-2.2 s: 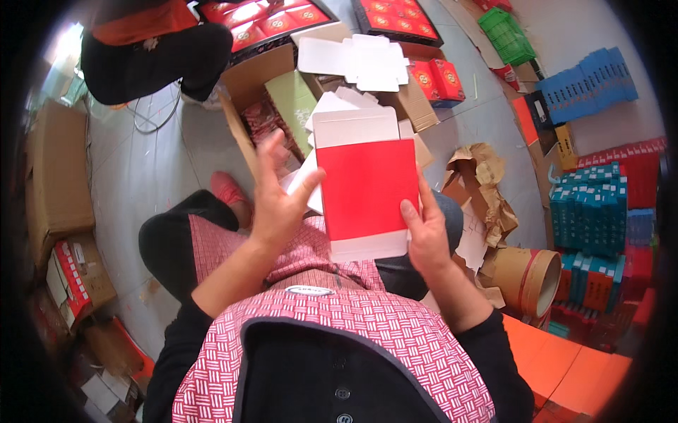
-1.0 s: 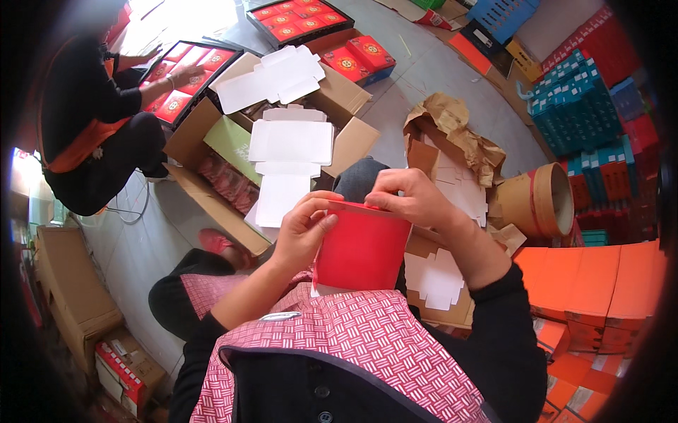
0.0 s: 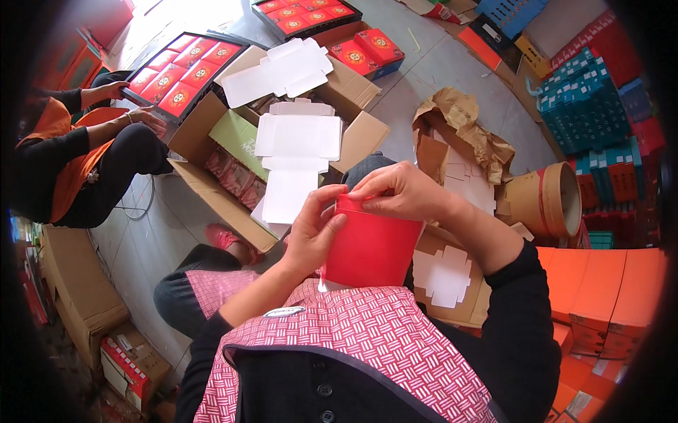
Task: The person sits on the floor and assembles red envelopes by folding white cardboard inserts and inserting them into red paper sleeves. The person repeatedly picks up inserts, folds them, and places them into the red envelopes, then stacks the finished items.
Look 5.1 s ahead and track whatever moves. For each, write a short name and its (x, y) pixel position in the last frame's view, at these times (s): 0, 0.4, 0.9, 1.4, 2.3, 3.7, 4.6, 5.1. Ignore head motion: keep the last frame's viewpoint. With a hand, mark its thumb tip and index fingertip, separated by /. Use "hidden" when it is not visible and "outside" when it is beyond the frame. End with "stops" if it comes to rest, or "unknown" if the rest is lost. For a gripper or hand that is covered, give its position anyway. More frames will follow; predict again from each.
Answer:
red gift box with round emblem: (373, 245) (374, 246) (373, 246) (386, 248) (369, 248) (149, 182) (166, 167) (208, 204)
left hand: (345, 217)/(342, 190) (346, 217)/(346, 197) (347, 216)/(345, 205) (383, 221)/(379, 213) (359, 229)/(353, 206) (126, 190)/(121, 188) (138, 181)/(148, 168) (192, 238)/(184, 213)
right hand: (365, 207)/(355, 196) (362, 209)/(357, 198) (397, 214)/(389, 199) (412, 199)/(405, 190) (406, 229)/(407, 206) (243, 191)/(235, 184) (194, 142)/(171, 148) (273, 225)/(290, 161)

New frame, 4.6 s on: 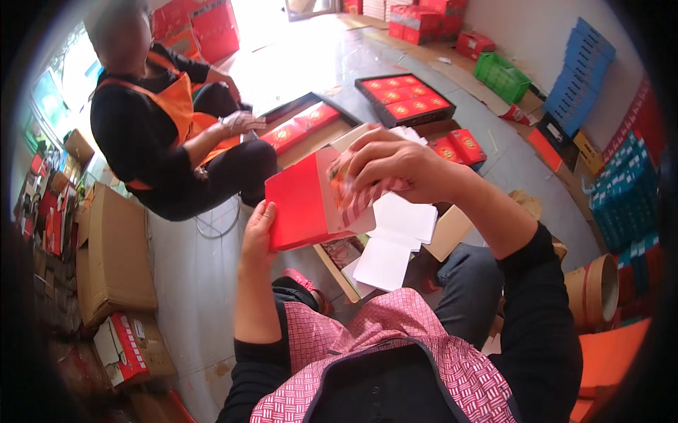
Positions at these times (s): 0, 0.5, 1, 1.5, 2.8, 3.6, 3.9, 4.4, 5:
red gift box with round emblem: (302, 201) (367, 260) (394, 339) (394, 325) (394, 322) (394, 338) (391, 347) (372, 304) (361, 204)
left hand: (270, 201)/(281, 195) (331, 268)/(322, 245) (361, 312)/(371, 299) (369, 300)/(377, 299) (382, 310)/(371, 295) (381, 311)/(380, 303) (366, 302)/(375, 299) (347, 279)/(349, 276) (321, 192)/(321, 185)
right hand: (377, 191)/(364, 188) (418, 271)/(440, 228) (426, 312)/(420, 299) (415, 290)/(420, 292) (423, 290)/(421, 290) (423, 307)/(413, 305) (413, 316)/(407, 313) (412, 293)/(407, 266) (372, 219)/(367, 210)

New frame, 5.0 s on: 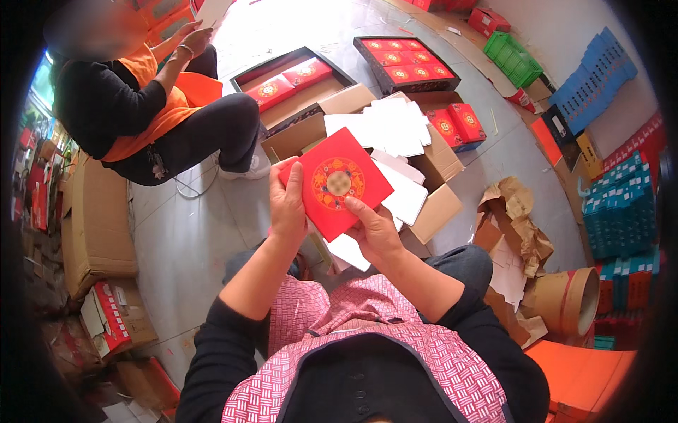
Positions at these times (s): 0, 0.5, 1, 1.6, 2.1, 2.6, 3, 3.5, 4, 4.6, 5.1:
red gift box with round emblem: (337, 184) (297, 138) (292, 96) (307, 66) (278, 99) (291, 92) (279, 101) (277, 116) stops
stack of flat white box blanks: (400, 192) (400, 192) (400, 192) (400, 192) (400, 192) (400, 192) (400, 192) (400, 192) (371, 189) (386, 204) (376, 239)
left hand: (294, 165)/(296, 156) (264, 142)/(266, 144) (295, 133)/(283, 132) (281, 138)/(279, 134) (258, 126)/(255, 126) (254, 126)/(252, 132) (253, 141)/(254, 140) (255, 146)/(257, 146) (250, 149)/(255, 142) (314, 191)/(308, 176) (345, 255)/(333, 231)
right hand: (351, 199)/(347, 186) (365, 149)/(364, 146) (317, 128)/(311, 125) (329, 84)/(326, 85) (307, 133)/(298, 117) (318, 94)/(316, 82) (288, 101)/(291, 85) (294, 102)/(295, 104) (356, 247)/(343, 219) (396, 229)/(391, 220) (410, 252)/(419, 243)

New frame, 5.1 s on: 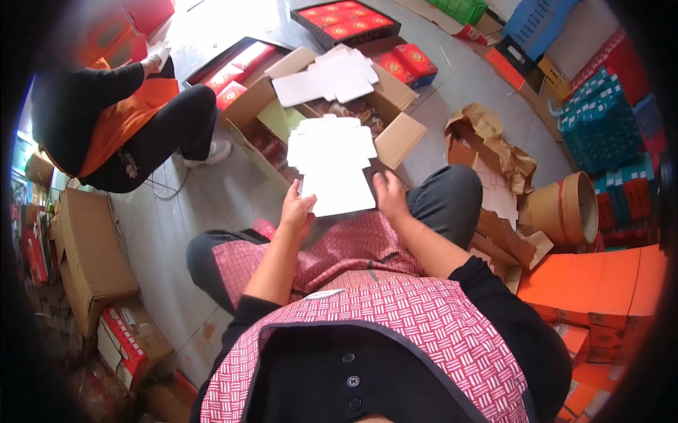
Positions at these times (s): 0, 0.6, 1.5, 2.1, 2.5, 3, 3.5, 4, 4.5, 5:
stack of flat white box blanks: (333, 163) (328, 153) (316, 147) (286, 121) (280, 146) (308, 150) (301, 151) (300, 149) (295, 146) (301, 139)
left hand: (314, 196)/(299, 179) (330, 218)/(315, 202) (326, 209)/(310, 200) (318, 151)/(333, 159) (323, 159)/(345, 166) (328, 185)/(328, 184) (334, 193)/(318, 189) (334, 207)/(333, 200) (333, 209)/(332, 209) (326, 198)/(326, 197)
right hand: (376, 176)/(384, 168) (363, 198)/(360, 187) (351, 212)/(352, 195) (359, 190)/(361, 184) (348, 185)/(352, 177) (354, 172)/(349, 180) (357, 183)/(349, 186) (360, 186)/(354, 185) (351, 199)/(350, 197) (349, 198)/(346, 195)

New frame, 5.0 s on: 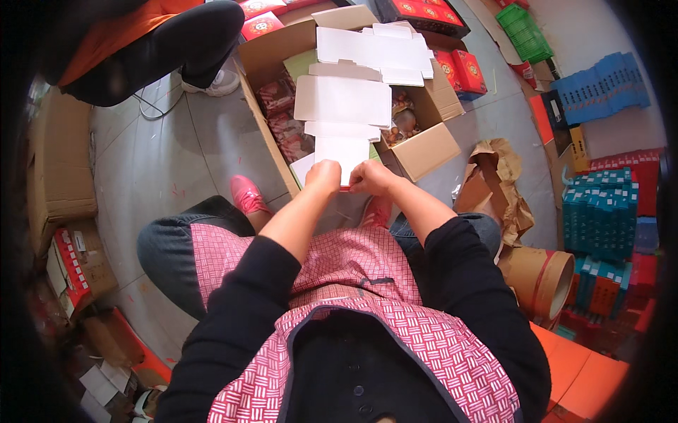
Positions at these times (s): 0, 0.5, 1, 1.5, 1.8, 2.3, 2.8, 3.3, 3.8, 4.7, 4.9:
stack of flat white box blanks: (343, 118) (342, 118) (348, 119) (350, 113) (351, 116) (349, 119) (351, 120) (350, 121) (352, 142) (354, 130) (354, 132)
left hand: (330, 182)/(329, 180) (317, 188)/(320, 187) (325, 190)/(316, 183) (332, 173)/(331, 178) (329, 172)/(329, 171) (332, 181)/(330, 175) (306, 140)/(301, 131) (312, 141)/(324, 130) (322, 168)/(333, 159) (328, 163)/(327, 157) (322, 160)/(330, 151)
right hand: (354, 192)/(352, 186) (359, 193)/(359, 188) (362, 192)/(359, 190) (358, 181)/(361, 183) (356, 179)/(361, 182) (360, 180)/(366, 182) (374, 170)/(367, 140) (365, 172)/(356, 149) (362, 171)/(356, 155) (363, 172)/(365, 163) (369, 175)/(369, 172)

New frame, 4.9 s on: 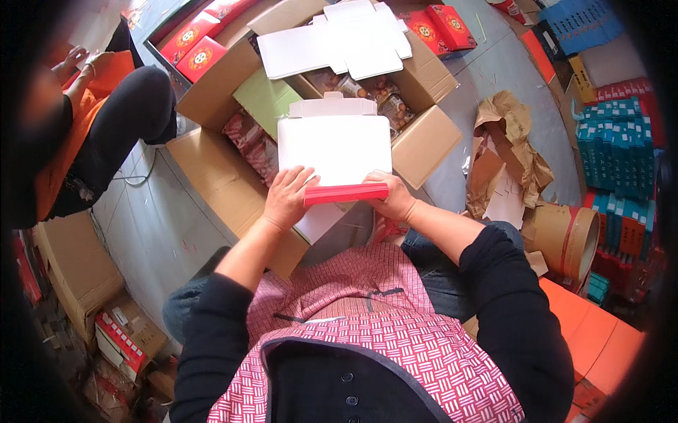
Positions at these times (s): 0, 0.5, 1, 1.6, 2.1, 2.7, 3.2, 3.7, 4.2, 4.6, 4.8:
stack of flat white box blanks: (336, 154) (340, 164) (339, 154) (330, 180) (335, 190) (351, 206) (380, 307) stops
single red and white box blank: hidden hidden hidden hidden hidden (338, 173) (374, 108) (428, 242) (408, 326) (404, 326) (402, 324)
left hand: (311, 192)/(316, 181) (314, 196)/(322, 186) (310, 192)/(315, 188) (314, 195)/(311, 195) (307, 204)/(314, 185) (313, 256)/(309, 237) (299, 202)/(270, 181) (318, 381)/(313, 383) (392, 325)/(391, 297) (393, 314)/(393, 293) (392, 308)/(389, 285)
right hand: (366, 195)/(364, 192) (371, 196)/(364, 185) (375, 185)/(363, 175) (337, 135)/(338, 136) (369, 131)/(371, 101) (363, 124)/(364, 121) (453, 71)/(453, 66) (538, 92)/(538, 85) (461, 292)/(433, 301) (411, 316)/(382, 292) (410, 316)/(384, 286)

